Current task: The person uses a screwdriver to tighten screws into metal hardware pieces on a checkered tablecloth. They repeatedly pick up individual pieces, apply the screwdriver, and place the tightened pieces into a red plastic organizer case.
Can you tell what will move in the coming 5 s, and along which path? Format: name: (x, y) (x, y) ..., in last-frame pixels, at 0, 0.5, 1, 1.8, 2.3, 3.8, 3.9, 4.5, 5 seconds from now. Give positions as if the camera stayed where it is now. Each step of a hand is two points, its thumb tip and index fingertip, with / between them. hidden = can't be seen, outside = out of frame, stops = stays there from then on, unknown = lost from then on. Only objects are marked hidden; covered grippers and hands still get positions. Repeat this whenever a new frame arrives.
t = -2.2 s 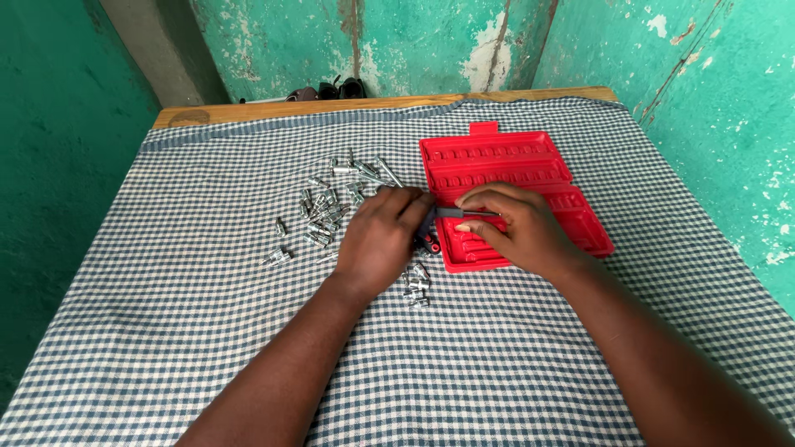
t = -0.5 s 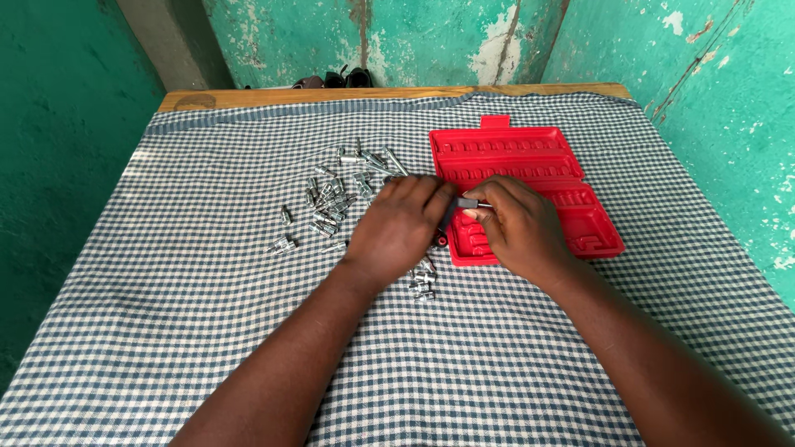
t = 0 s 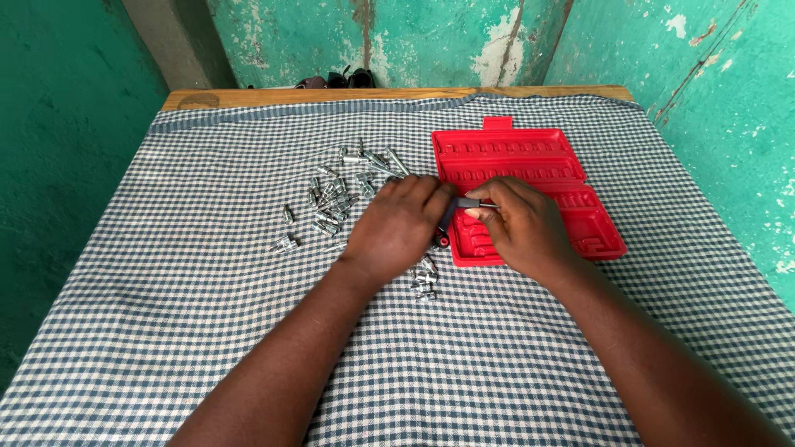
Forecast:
right hand: (475, 210)/(476, 198) (478, 215)/(477, 202) (478, 199)/(469, 169) (482, 194)/(478, 188) (486, 191)/(485, 179) (472, 199)/(474, 194) (485, 192)/(488, 187) (472, 202)/(476, 199) (477, 202)/(479, 201)

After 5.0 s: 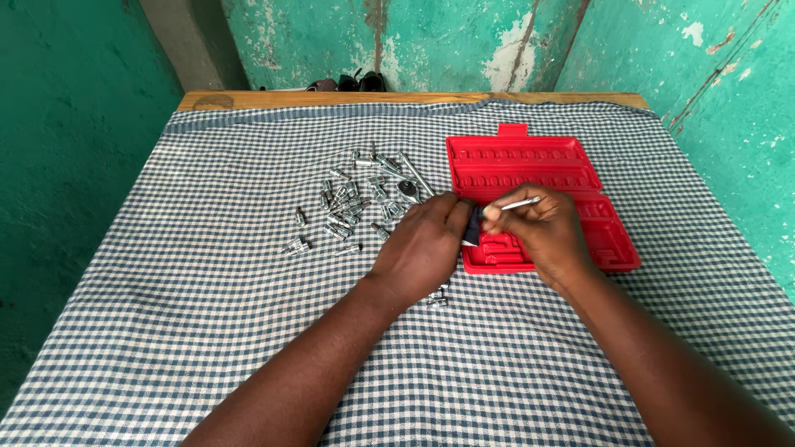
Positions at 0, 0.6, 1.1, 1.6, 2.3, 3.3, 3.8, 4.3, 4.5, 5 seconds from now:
dark-handled ratchet screwdriver: (478, 217) (480, 213) (470, 209) (463, 207) (477, 212) (467, 212) (464, 213) (466, 213) (471, 222) (469, 212)
left hand: (448, 233)/(466, 204) (452, 230)/(467, 197) (440, 223)/(455, 187) (434, 220)/(447, 190) (450, 229)/(464, 199) (439, 225)/(452, 194) (433, 223)/(449, 196) (436, 223)/(451, 199) (444, 230)/(458, 207) (439, 225)/(454, 198)
right hand: (491, 210)/(493, 209) (494, 206)/(495, 214) (501, 197)/(500, 213) (498, 198)/(495, 217) (491, 204)/(489, 218) (490, 202)/(493, 223) (496, 215)/(487, 210) (493, 217)/(490, 222) (487, 220)/(479, 218) (500, 214)/(494, 216)

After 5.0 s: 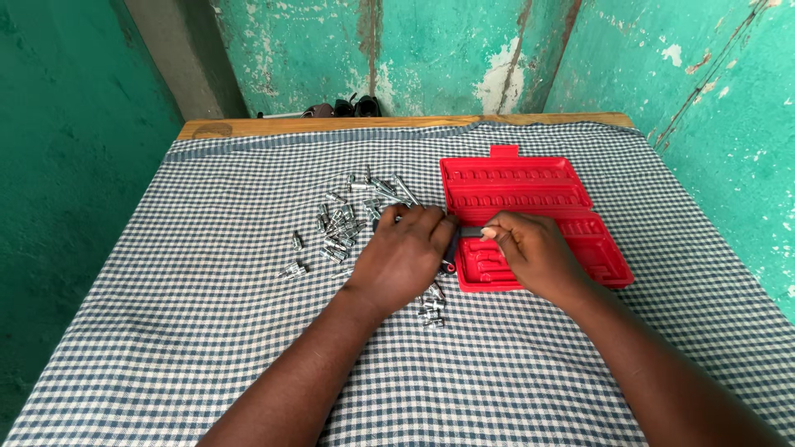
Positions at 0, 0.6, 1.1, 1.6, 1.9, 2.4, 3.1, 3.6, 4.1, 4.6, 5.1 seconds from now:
left hand: (434, 246)/(448, 219) (446, 250)/(458, 221) (440, 247)/(457, 216) (444, 256)/(462, 226) (423, 257)/(440, 236) (426, 252)/(442, 232) (431, 255)/(445, 237) (438, 250)/(450, 229) (428, 252)/(445, 228) (423, 247)/(439, 224) (424, 245)/(438, 224)
right hand: (494, 233)/(489, 235) (490, 234)/(486, 239) (491, 233)/(492, 235) (485, 242)/(478, 232) (485, 244)/(474, 230) (494, 236)/(480, 227) (480, 249)/(471, 240) (472, 245)/(471, 237) (484, 234)/(479, 232) (493, 231)/(489, 226) (494, 231)/(487, 226)

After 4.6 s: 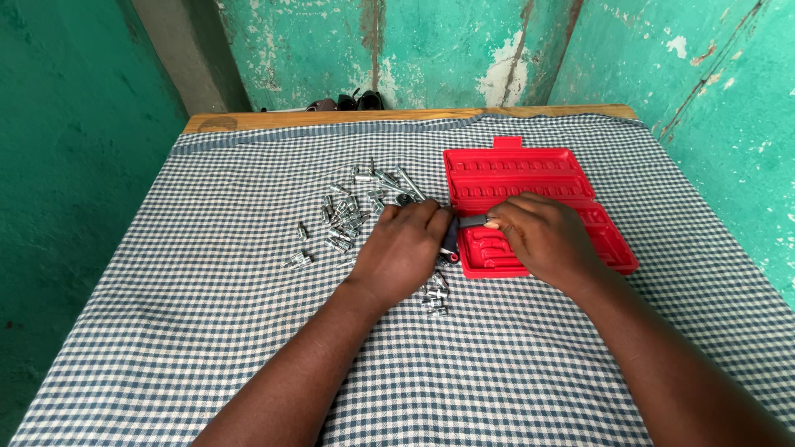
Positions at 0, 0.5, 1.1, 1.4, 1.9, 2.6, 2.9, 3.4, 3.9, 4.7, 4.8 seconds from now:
dark-handled ratchet screwdriver: (461, 223) (459, 223) (466, 236) (468, 238) (460, 229) (463, 236) (458, 227) (465, 238) (461, 229) stops
left hand: (427, 239)/(444, 215) (429, 236)/(443, 215) (439, 243)/(453, 222) (444, 243)/(458, 219) (431, 244)/(447, 222) (439, 244)/(454, 224) (432, 238)/(444, 221) (438, 245)/(455, 225) (431, 245)/(447, 222) stops
right hand: (498, 222)/(494, 217) (499, 222)/(492, 217) (487, 232)/(482, 229) (485, 238)/(482, 232) (492, 226)/(484, 223) (481, 237)/(480, 230) (493, 224)/(485, 221) (480, 237)/(479, 231) (494, 226)/(487, 223) (490, 224)/(483, 223) (499, 221)/(492, 217)

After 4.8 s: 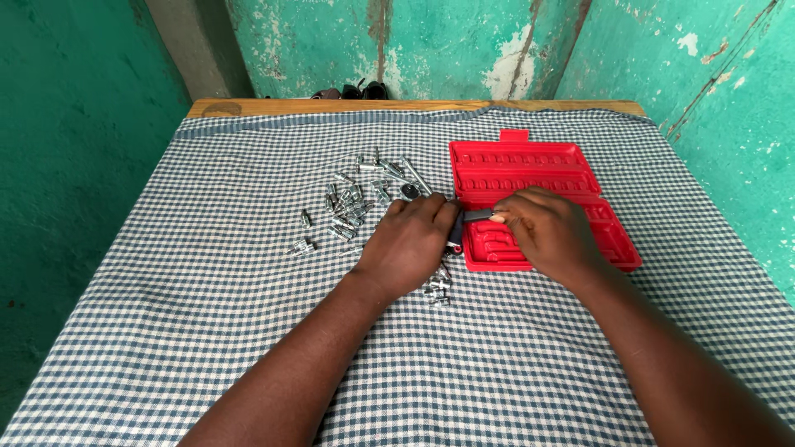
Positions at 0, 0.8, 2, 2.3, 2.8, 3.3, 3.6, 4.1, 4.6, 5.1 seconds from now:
right hand: (505, 216)/(499, 211) (502, 219)/(497, 212) (497, 225)/(490, 221) (489, 229)/(483, 222) (494, 227)/(487, 219) (500, 225)/(491, 219) (484, 233)/(481, 225) (497, 221)/(490, 220) (490, 220)/(490, 226) (497, 210)/(498, 234)

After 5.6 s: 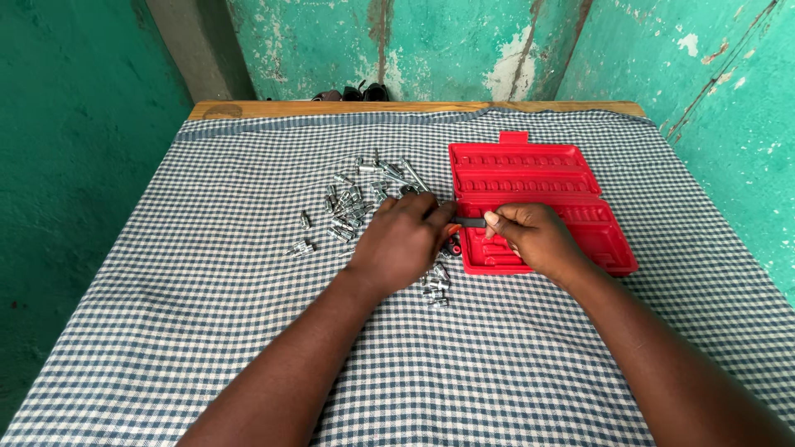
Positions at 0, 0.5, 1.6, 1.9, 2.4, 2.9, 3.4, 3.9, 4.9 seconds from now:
dark-handled ratchet screwdriver: (462, 222) (467, 222) (466, 219) (468, 220) (470, 218) (473, 218) (462, 215) (462, 210) (483, 207)
left hand: (450, 233)/(452, 208) (449, 232)/(457, 202) (440, 231)/(450, 207) (448, 233)/(454, 210) (446, 230)/(454, 208) (452, 229)/(460, 209) (452, 227)/(451, 204) (452, 228)/(448, 201) (476, 227)/(469, 206)
right hand: (487, 217)/(490, 240) (487, 215)/(489, 239) (485, 215)/(490, 231) (485, 217)/(491, 234) (486, 214)/(491, 229) (480, 215)/(482, 230) (489, 211)/(491, 224) (497, 207)/(494, 209) (512, 191)/(503, 191)

